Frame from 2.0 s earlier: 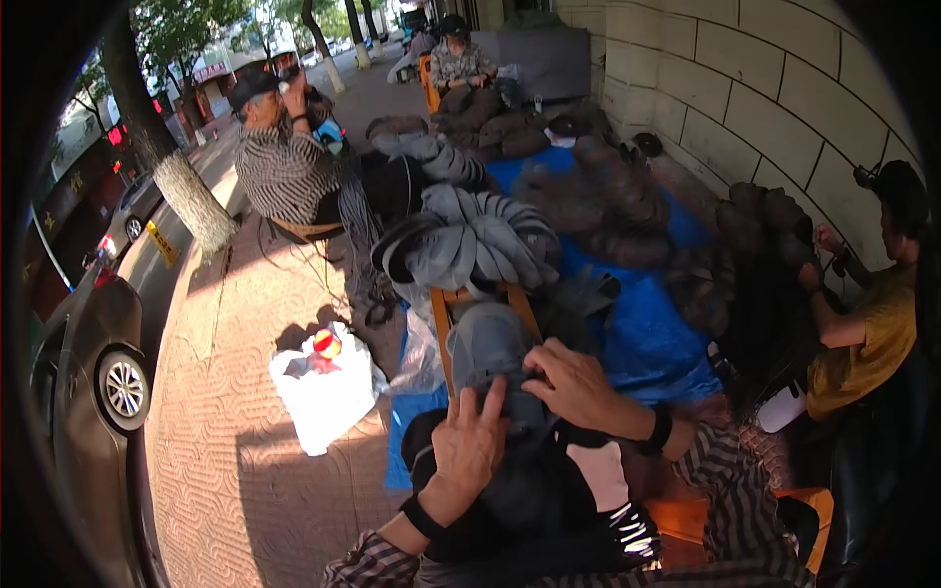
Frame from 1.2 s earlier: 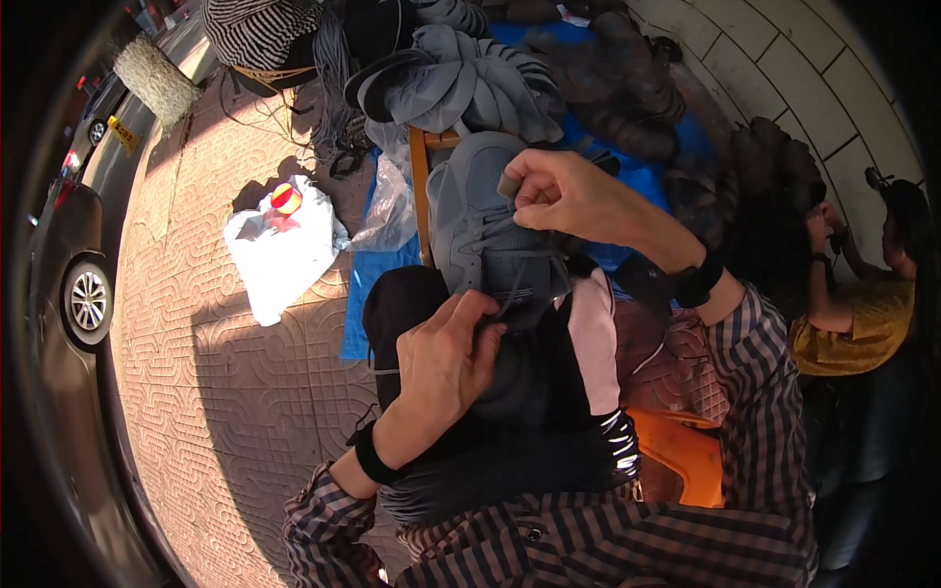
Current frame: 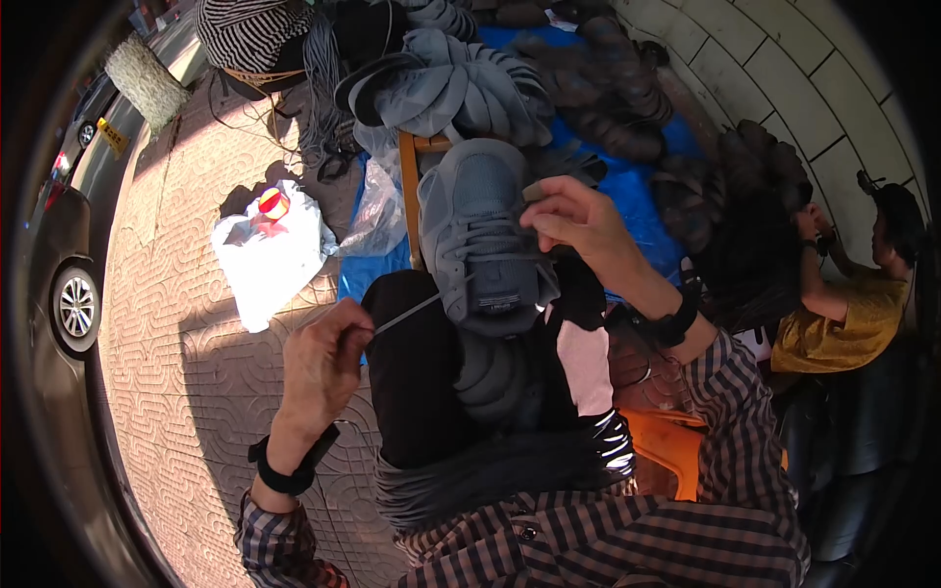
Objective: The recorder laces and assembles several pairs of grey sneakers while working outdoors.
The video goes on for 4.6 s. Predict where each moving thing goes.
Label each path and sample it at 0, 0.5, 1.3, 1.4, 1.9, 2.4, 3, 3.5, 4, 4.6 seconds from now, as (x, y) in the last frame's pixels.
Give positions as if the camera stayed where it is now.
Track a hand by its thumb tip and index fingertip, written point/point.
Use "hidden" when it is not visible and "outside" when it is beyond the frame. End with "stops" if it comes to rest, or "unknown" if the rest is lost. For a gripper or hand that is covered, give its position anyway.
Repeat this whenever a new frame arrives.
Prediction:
grey sneaker upper: (485, 235) (477, 238) (473, 233) stops
grey shoelace: (487, 245) (497, 247) (495, 242) (491, 240) (490, 243) (488, 237) (457, 254) (461, 249) (488, 239) (490, 242)
left hand: (369, 332)/(369, 329) (438, 323)/(434, 325) (167, 340)/(170, 320) (165, 339)/(169, 320) (507, 329)/(507, 292) (523, 301)/(507, 253) (427, 283)/(424, 278) (442, 268)/(441, 255) (467, 297)/(458, 274) (475, 331)/(481, 313)
right hand: (534, 227)/(523, 205) (547, 268)/(561, 257) (735, 225)/(728, 213) (731, 226)/(724, 214) (560, 264)/(556, 260) (530, 251)/(538, 245) (473, 253)/(456, 222) (466, 243)/(459, 216) (541, 269)/(546, 241) (543, 270)/(540, 262)

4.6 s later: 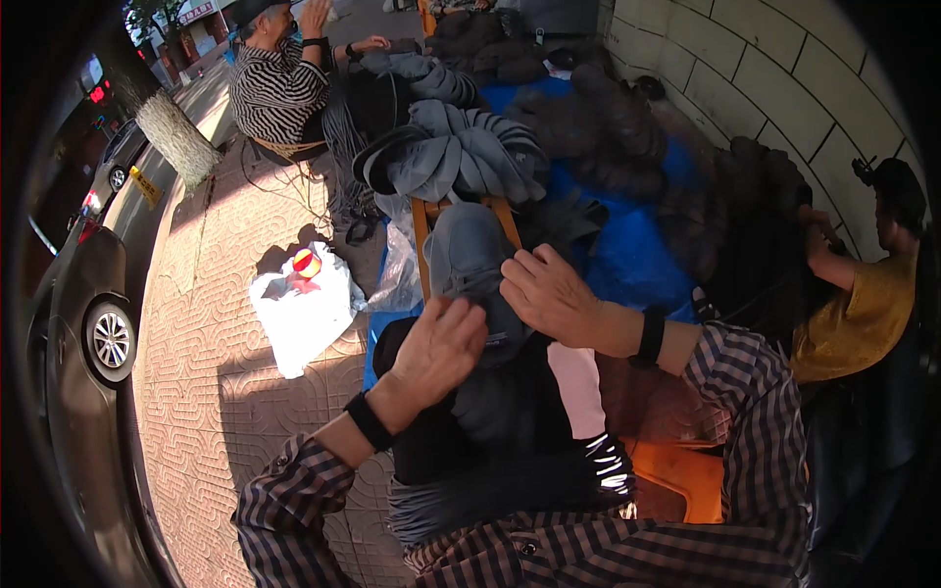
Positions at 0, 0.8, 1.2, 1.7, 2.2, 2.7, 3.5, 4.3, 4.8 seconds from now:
grey shoelace: (478, 285) (463, 297) (459, 299) (459, 294) (456, 297) (470, 286) (486, 277) (480, 279) (496, 288)
left hand: (470, 360)/(475, 345) (493, 415)/(499, 406) (500, 425)/(503, 415) (500, 427)/(503, 418) (497, 427)/(504, 418) (452, 333)/(452, 326) (471, 316)/(471, 299) (465, 310)/(459, 292) (463, 290)/(464, 284)
right hand: (526, 306)/(520, 298) (511, 308)/(508, 308) (502, 304)/(502, 299) (498, 307)/(490, 301) (502, 323)/(482, 309) (496, 445)/(494, 436) (515, 320)/(520, 314) (511, 309)/(505, 299) (584, 290)/(575, 281)

